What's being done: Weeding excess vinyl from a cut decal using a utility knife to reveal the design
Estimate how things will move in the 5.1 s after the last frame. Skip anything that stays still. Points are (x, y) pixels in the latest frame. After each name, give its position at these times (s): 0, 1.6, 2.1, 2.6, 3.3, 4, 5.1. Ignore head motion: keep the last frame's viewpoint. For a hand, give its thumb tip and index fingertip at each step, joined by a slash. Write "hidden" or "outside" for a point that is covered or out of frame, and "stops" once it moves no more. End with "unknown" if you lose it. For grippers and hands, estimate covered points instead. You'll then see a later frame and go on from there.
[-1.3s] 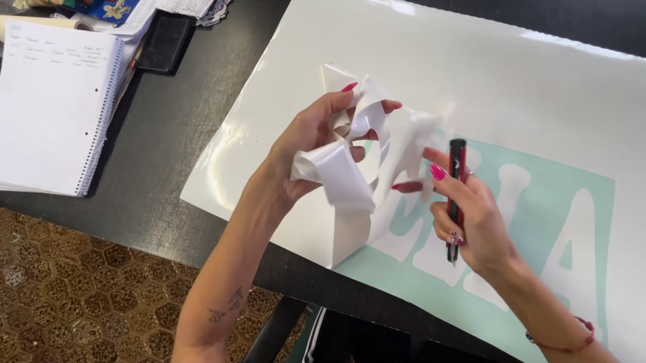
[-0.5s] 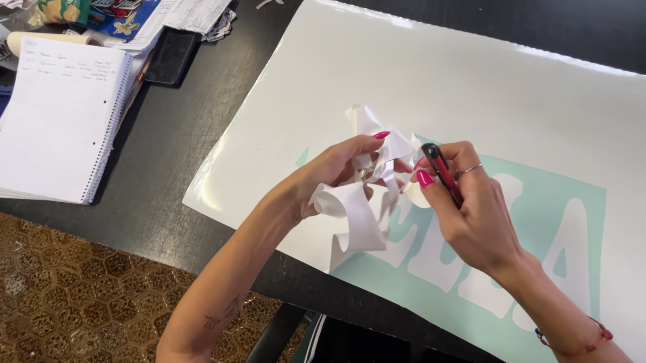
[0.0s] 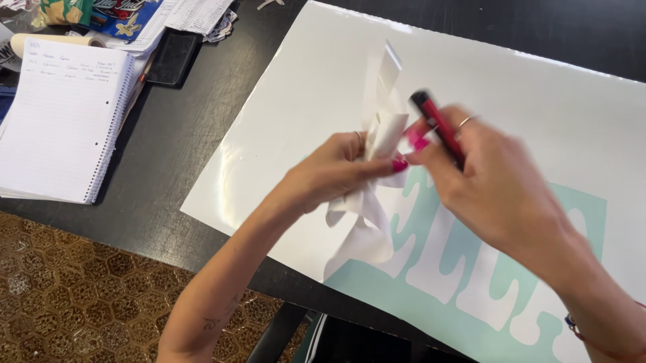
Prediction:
red and black utility knife: (444, 133) hidden hidden (622, 88) (493, 167) (490, 181) (483, 250)
crumpled white excess vinyl: (373, 171) (355, 159) (357, 165) (414, 169) (383, 195) (363, 193) (331, 125)
white and mint ISABELLA decal sheet: (439, 176) hidden hidden (457, 149) stops
left hand: (402, 167)/(399, 168) (369, 103)/(388, 130) (350, 120)/(384, 139) (400, 131)/(433, 133) (359, 155)/(396, 159) (334, 141)/(374, 138) (343, 53)/(368, 87)

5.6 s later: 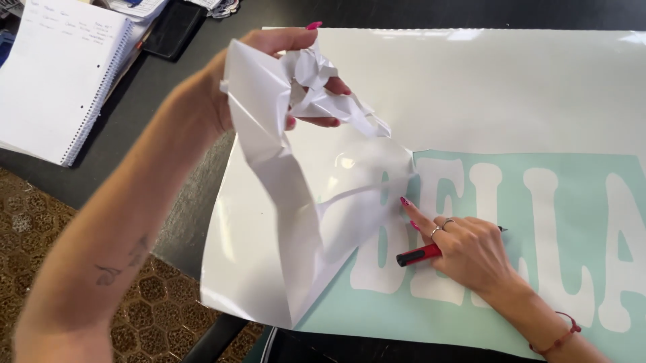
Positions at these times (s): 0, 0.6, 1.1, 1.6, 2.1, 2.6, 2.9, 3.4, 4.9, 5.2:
red and black utility knife: (440, 249) (436, 216) (434, 216) (442, 213) (447, 202) (446, 192) (465, 183) (460, 183) (438, 167) (386, 235)
crumpled white excess vinyl: (283, 106) (312, 111) (269, 84) (251, 100) (244, 100) (237, 101) (225, 111) (226, 115) (129, 225) (186, 223)
left hand: (314, 33)/(342, 93) (375, 60)/(377, 89) (291, 36)/(305, 54) (276, 38)/(301, 60) (266, 39)/(276, 53) (257, 43)/(282, 66) (252, 46)/(258, 72) (231, 53)/(258, 78) (63, 160)/(168, 135) (134, 155)/(230, 138)
right hand: (446, 231)/(408, 204) (435, 205)/(417, 170) (441, 213)/(413, 167) (448, 208)/(427, 194) (440, 189)/(425, 179) (435, 182)/(426, 166) (449, 173)/(441, 161) (445, 177)/(443, 172) (402, 200)/(421, 170) (362, 263)/(371, 257)

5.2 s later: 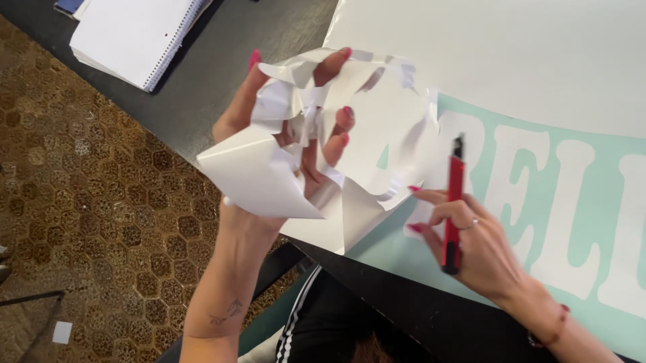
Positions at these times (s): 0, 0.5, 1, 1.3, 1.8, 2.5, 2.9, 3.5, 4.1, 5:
red and black utility knife: (454, 202) (420, 207) (426, 211) (479, 215) (466, 206) (455, 165) (452, 173) (460, 171) (440, 196) (408, 259)
crumpled white excess vinyl: (288, 141) (336, 151) (313, 118) (268, 86) (214, 58) (227, 92) (172, 111) (164, 129) (174, 130) (196, 97)
left hand: (256, 62)/(345, 61) (304, 76)/(391, 81) (289, 38)/(369, 47) (245, 9)/(326, 14) outside/(277, 4) (204, 132)/(190, 70) (111, 82)/(170, 31) (81, 108)/(160, 76) (99, 108)/(168, 76) (109, 29)/(189, 10)
right hand: (422, 225)/(434, 220) (413, 231)/(412, 229) (430, 247)/(410, 232) (422, 235)/(450, 230) (415, 231)/(447, 186) (445, 187)/(435, 169) (421, 188)/(430, 171) (432, 195)/(434, 188) (429, 217)/(414, 194) (376, 276)/(392, 278)

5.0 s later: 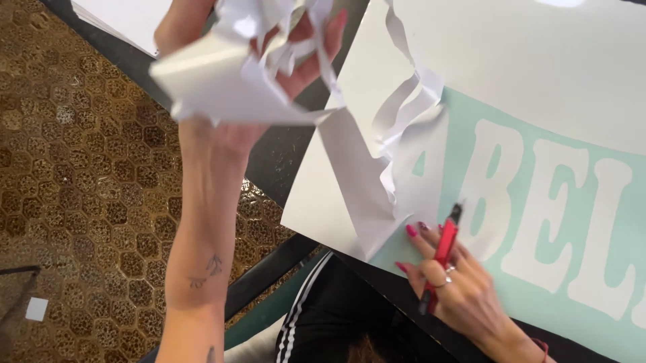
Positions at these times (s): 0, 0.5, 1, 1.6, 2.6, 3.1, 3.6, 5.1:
red and black utility knife: (441, 257) (442, 250) (475, 121) (469, 100) (467, 102) (549, 103) (593, 118) (583, 121)
crumpled white excess vinyl: (252, 66) (208, 26) outside (190, 67) (54, 42) (238, 61) (330, 133) (368, 132)
right hand: (405, 272)/(422, 275) (406, 266)/(425, 269) (436, 140)/(450, 133) (456, 142)/(447, 86) (458, 134)/(447, 87) (516, 123)/(518, 90) (558, 139)/(562, 103) (551, 143)/(551, 126)

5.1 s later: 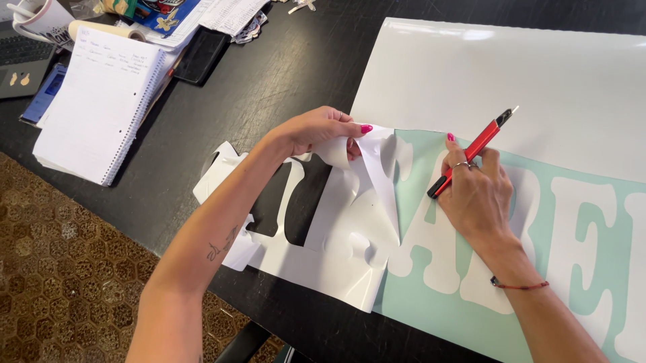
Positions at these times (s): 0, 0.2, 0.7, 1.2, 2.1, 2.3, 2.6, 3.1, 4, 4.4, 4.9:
crumpled white excess vinyl: (298, 202) (294, 204) (291, 203) (281, 203) (294, 193) (295, 197) (283, 199) (249, 258) (147, 177) (131, 117) (130, 71)
left hand: (366, 133)/(353, 144) (359, 133)/(346, 143) (321, 129)/(309, 135) (292, 132)/(279, 138) (312, 125)/(350, 141) (293, 132)/(328, 141) (273, 145)/(311, 150) (201, 251)/(254, 244) (70, 119)/(88, 108) (77, 56)/(86, 63) (118, 23)/(107, 26)
right hand: (454, 177)/(448, 162) (454, 178)/(447, 163) (453, 179)/(446, 163) (457, 179)/(447, 145) (458, 182)/(448, 145) (456, 180)/(448, 146) (460, 181)/(450, 148) (463, 180)/(456, 146) (462, 172)/(453, 155) (464, 176)/(450, 151) (461, 179)/(452, 140)

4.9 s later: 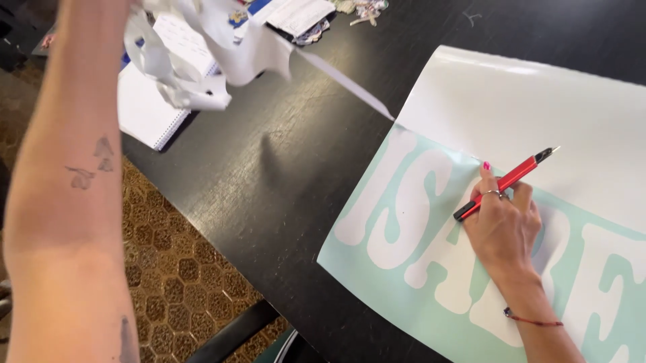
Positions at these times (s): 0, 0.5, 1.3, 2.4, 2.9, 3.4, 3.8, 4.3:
red and black utility knife: (506, 184) (504, 188) (321, 109) (473, 148) (468, 101) (452, 89) (448, 88) (449, 93)
crumpled white excess vinyl: (207, 55) (255, 114) (271, 123) (271, 110) stops
left hand: (208, 13)/(197, 14) (323, 96)/(330, 53) (326, 60)/(323, 69) (371, 132)/(373, 128) (375, 139)/(371, 141) (379, 113)/(390, 109) (383, 136)/(389, 120) (393, 133)/(397, 133)
right hand: (487, 207)/(485, 169) (485, 211)/(484, 170) (308, 146)/(306, 122) (415, 161)/(436, 160) (404, 127)/(444, 113) (391, 117)/(426, 100) (391, 118)/(424, 100) (405, 125)/(427, 104)

